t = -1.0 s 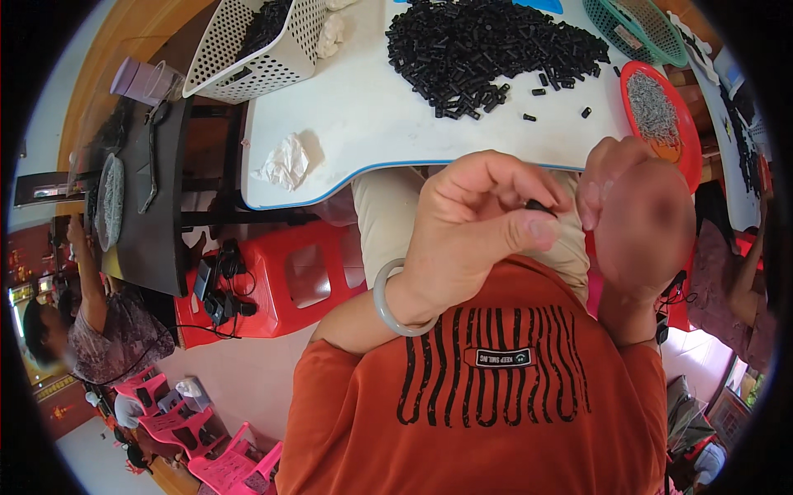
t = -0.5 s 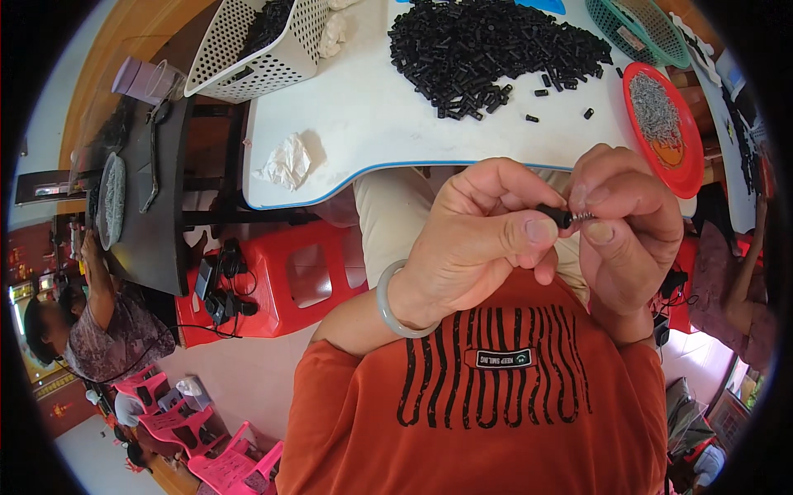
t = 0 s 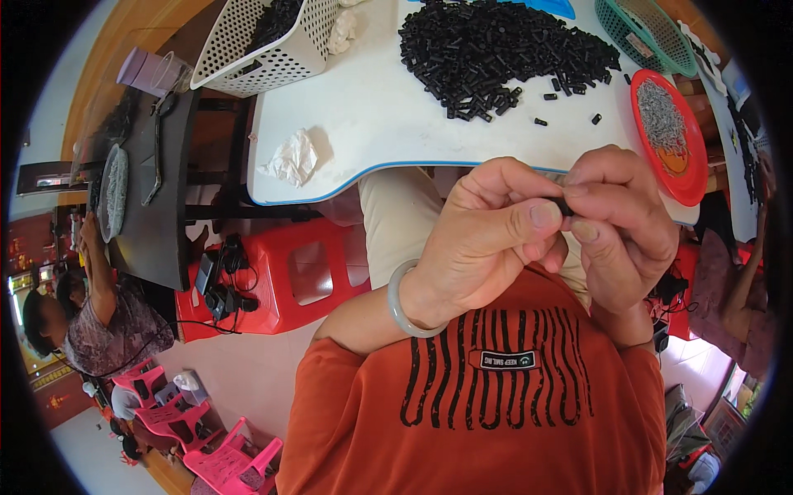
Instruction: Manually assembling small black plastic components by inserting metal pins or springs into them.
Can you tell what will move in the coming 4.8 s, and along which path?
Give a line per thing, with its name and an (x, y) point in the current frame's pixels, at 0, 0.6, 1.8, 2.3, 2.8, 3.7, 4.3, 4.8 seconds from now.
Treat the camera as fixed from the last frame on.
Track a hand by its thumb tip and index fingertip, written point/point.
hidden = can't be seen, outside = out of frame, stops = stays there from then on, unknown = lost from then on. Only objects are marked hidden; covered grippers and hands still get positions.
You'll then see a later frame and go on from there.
black plastic tube housing: (559, 207) (554, 198) (547, 182) (545, 177) (544, 177) (541, 175) (542, 175) (558, 212)
small black plastic cap: hidden hidden hidden hidden hidden hidden (597, 90) (587, 192)
left hand: (544, 211)/(547, 193) (555, 213)/(560, 201) (553, 198)/(552, 188) (551, 192)/(550, 182) unknown
right hand: (578, 222)/(576, 199) (612, 167)/(608, 149) (572, 102)/(572, 92) (587, 105)/(583, 97) (587, 107)/(580, 93) (596, 105)/(593, 97) (601, 100)/(596, 94) (591, 207)/(587, 175)

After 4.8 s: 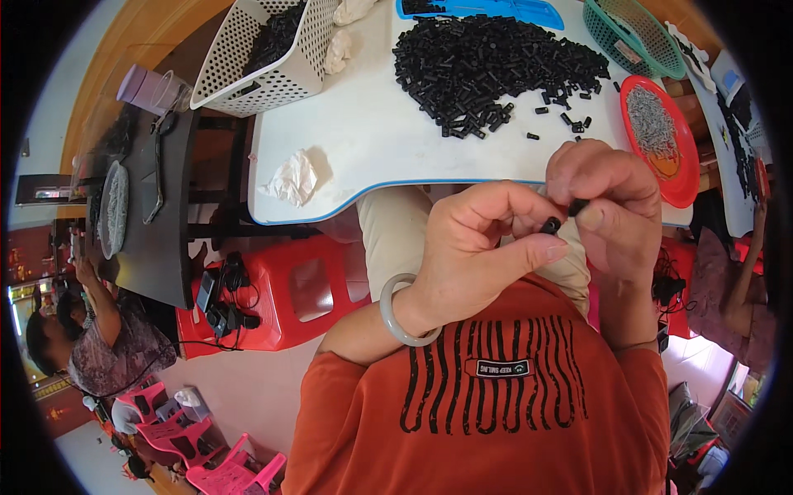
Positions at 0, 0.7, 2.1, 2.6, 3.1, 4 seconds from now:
black plastic tube housing: (550, 226) (559, 237) (538, 216) (530, 204) (510, 188) (506, 177)
small black plastic cap: (577, 207) (569, 227) (541, 211) (533, 195) (516, 186) (513, 175)
left hand: (555, 252)/(554, 226) (554, 264)/(555, 246) (535, 222)/(541, 222) (533, 219)/(536, 205) (519, 201)/(520, 180) (515, 185)/(513, 174)
right hand: (582, 221)/(576, 191) (580, 242)/(566, 218) (557, 217)/(547, 210) (587, 140)/(581, 122) (514, 195)/(507, 216) (511, 182)/(506, 198)

